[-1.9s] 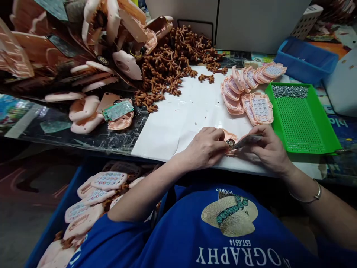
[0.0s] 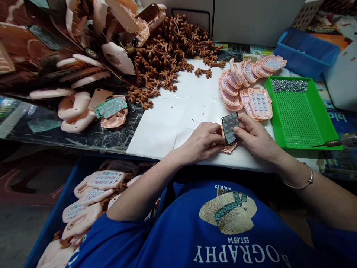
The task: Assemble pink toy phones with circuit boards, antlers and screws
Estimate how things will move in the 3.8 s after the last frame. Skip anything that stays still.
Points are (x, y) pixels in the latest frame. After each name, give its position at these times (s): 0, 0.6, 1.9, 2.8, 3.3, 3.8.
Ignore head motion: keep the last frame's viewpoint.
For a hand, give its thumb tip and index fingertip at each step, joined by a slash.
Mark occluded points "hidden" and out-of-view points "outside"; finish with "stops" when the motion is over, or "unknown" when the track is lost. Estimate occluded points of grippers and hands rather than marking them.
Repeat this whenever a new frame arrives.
green circuit board: (230, 128) (229, 129) (223, 145) (223, 146) (227, 146) (226, 141)
pink toy phone shell: (228, 145) (228, 146) (224, 151) (224, 152) (231, 152) (229, 145)
grey electric screwdriver: (346, 141) (346, 141) (346, 141) (346, 141) (346, 141) outside
left hand: (227, 146)/(227, 146) (227, 146)/(227, 146) (223, 157)/(217, 120) (225, 158)/(215, 120) (228, 155)/(225, 150) (225, 151)/(224, 150)
right hand: (232, 129)/(226, 122) (231, 130)/(223, 122) (225, 139)/(218, 137) (226, 139)/(218, 138) (223, 139)/(220, 140) outside

